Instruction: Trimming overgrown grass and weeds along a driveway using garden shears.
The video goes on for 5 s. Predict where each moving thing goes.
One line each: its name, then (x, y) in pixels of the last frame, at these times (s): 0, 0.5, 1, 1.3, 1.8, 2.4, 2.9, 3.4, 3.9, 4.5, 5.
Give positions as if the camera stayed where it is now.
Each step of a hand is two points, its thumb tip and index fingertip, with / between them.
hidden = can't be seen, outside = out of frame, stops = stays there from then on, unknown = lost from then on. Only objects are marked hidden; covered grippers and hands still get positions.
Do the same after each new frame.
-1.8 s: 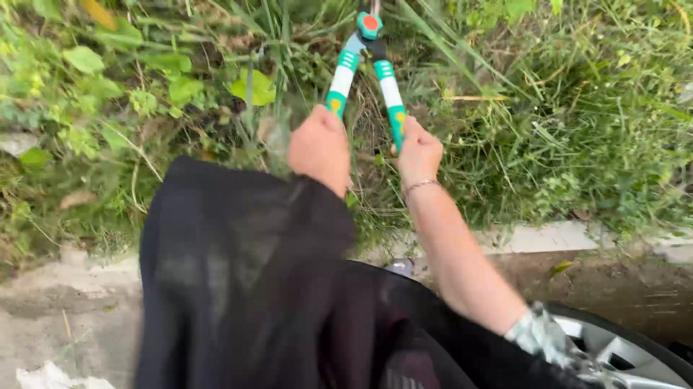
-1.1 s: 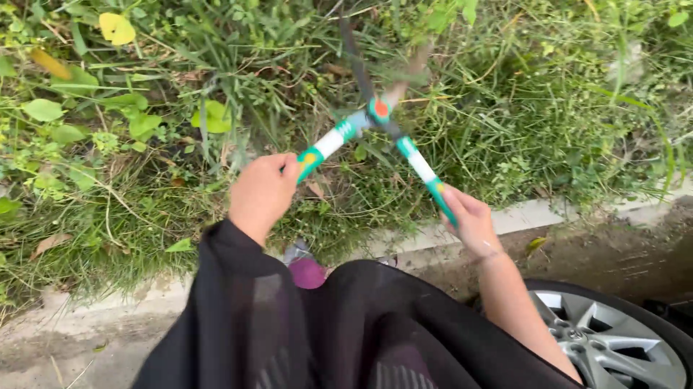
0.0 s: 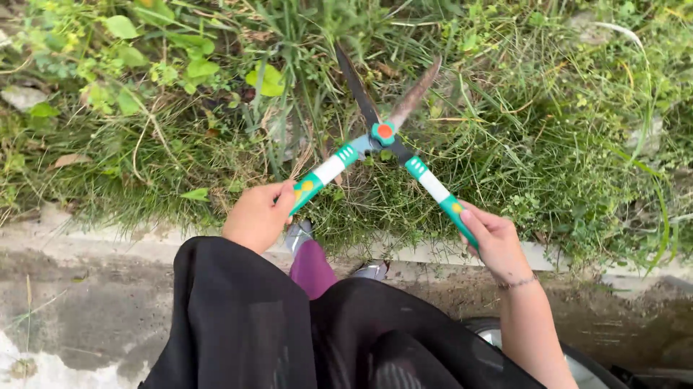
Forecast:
green and white garden shears: (383, 134) (398, 155) (328, 118) (312, 103) (334, 77) (364, 114) (307, 106) (290, 46) (288, 91) (364, 131) (319, 134)
left hand: (292, 189)/(296, 189) (313, 203)/(315, 194) (262, 187)/(266, 193) (245, 165)/(250, 179) (256, 114)/(261, 125) (289, 188)/(297, 176) (267, 194)/(274, 185) (280, 128)/(279, 133) (215, 168)/(227, 158) (287, 204)/(297, 194) (277, 216)/(288, 208)
right hand: (463, 214)/(453, 202) (452, 252)/(445, 240) (387, 203)/(381, 194) (364, 191)/(360, 182) (422, 126)/(415, 129) (458, 187)/(453, 179) (378, 173)/(379, 163) (355, 116)/(357, 132) (394, 135)/(390, 133) (464, 203)/(459, 194) (394, 193)/(395, 181)

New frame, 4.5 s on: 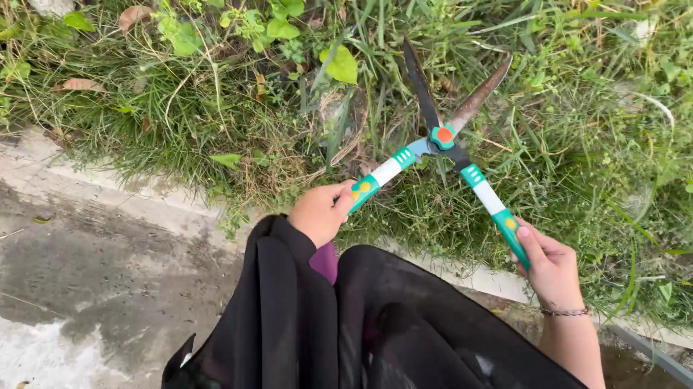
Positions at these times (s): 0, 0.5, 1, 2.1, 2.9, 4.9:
green and white garden shears: (443, 137) (388, 128) (415, 160) (382, 91) (377, 79) outside
left hand: (351, 192)/(355, 184) (320, 201)/(329, 195) (345, 221)/(351, 213) (318, 176)/(327, 168) (324, 158)/(327, 167) unknown
right hand: (520, 230)/(512, 220) (451, 205)/(450, 193) (482, 233)/(482, 224) (450, 161)/(452, 151) (435, 145)/(434, 136) outside

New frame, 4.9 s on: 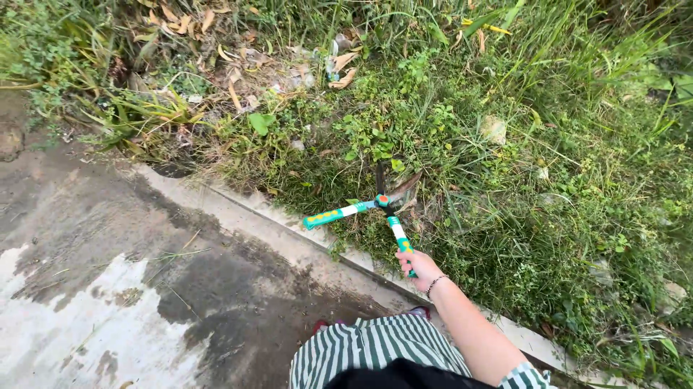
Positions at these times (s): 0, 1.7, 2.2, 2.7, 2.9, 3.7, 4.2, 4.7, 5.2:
green and white garden shears: (382, 201) (384, 207) (365, 206) (359, 183) (361, 165) (325, 82) (319, 64) (333, 31) (336, 29)
right hand: (398, 254)/(399, 252) (398, 268)/(398, 265) (395, 276)/(392, 269) (402, 235)/(401, 233) (405, 205)/(402, 211) (357, 106)/(354, 112) (341, 93)/(341, 98) (358, 50)/(358, 56) (352, 50)/(354, 55)

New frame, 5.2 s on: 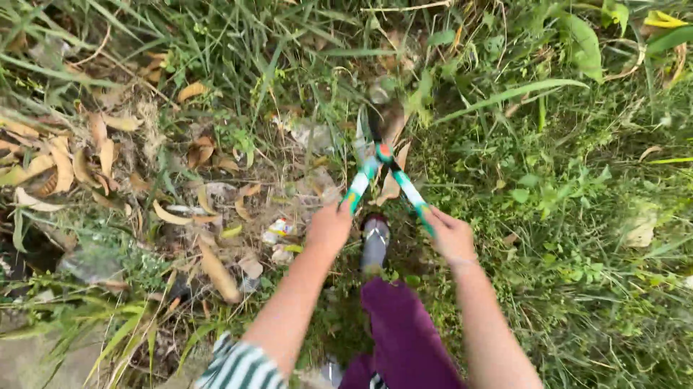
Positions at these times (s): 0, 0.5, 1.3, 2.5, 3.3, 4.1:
green and white garden shears: (383, 152) (308, 112) (488, 87) outside (321, 277) (332, 93)
left hand: (346, 201)/(340, 207) (311, 188)/(316, 198) (442, 114)/(431, 122) outside (266, 350)/(269, 347) (275, 153)/(265, 168)
right hand: (426, 215)/(426, 208) (343, 184)/(349, 174) (489, 161)/(476, 167) outside (419, 325)/(415, 308) (438, 128)/(433, 133)

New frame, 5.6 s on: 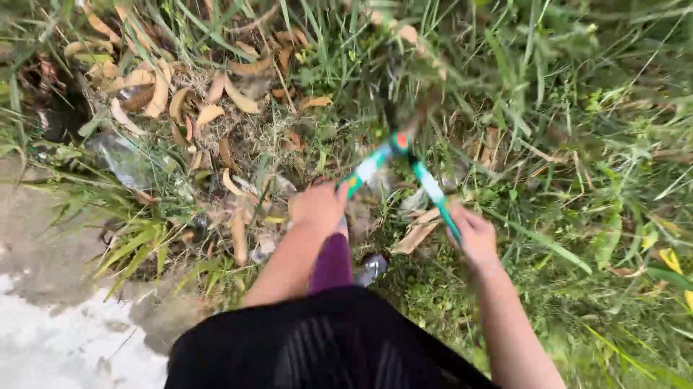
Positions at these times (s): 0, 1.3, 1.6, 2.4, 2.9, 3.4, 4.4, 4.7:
green and white garden shears: (401, 143) (342, 276) (246, 325) outside outside outside outside outside
left hand: (346, 186)/(336, 194) (325, 388)/(310, 370) outside/(213, 383) outside outside outside outside outside
right hand: (454, 213)/(451, 208) (417, 339)/(419, 307) (307, 370)/(315, 344) outside outside outside outside/(9, 195) (19, 88)/(47, 97)

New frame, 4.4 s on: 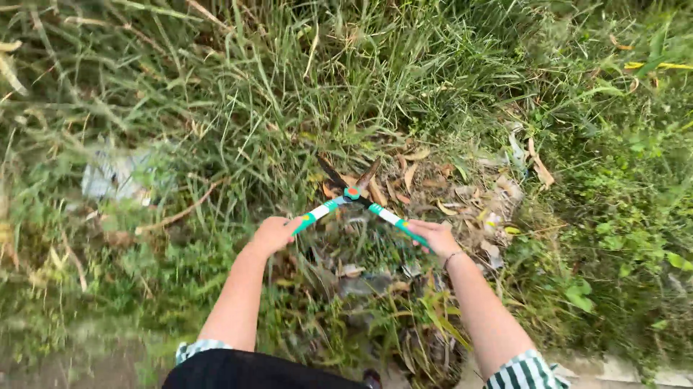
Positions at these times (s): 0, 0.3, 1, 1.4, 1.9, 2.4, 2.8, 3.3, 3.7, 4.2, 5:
green and white garden shears: (352, 193) (329, 150) (323, 117) (324, 169) (288, 160) (281, 144) (274, 139) (377, 288) outside outside outside
left hand: (299, 222)/(289, 239) (298, 171)/(298, 195) (314, 150)/(313, 161) (269, 194)/(272, 202) (252, 195)/(261, 206) (220, 161)/(221, 179) (243, 180)/(248, 186) (319, 336)/(319, 336) outside outside outside
right hand: (411, 228)/(407, 223) (363, 187)/(365, 194) (340, 153)/(338, 163) (382, 208)/(381, 207) (328, 196)/(336, 198) (341, 167)/(339, 170) (304, 186)/(306, 185) (411, 362)/(407, 365) outside outside outside

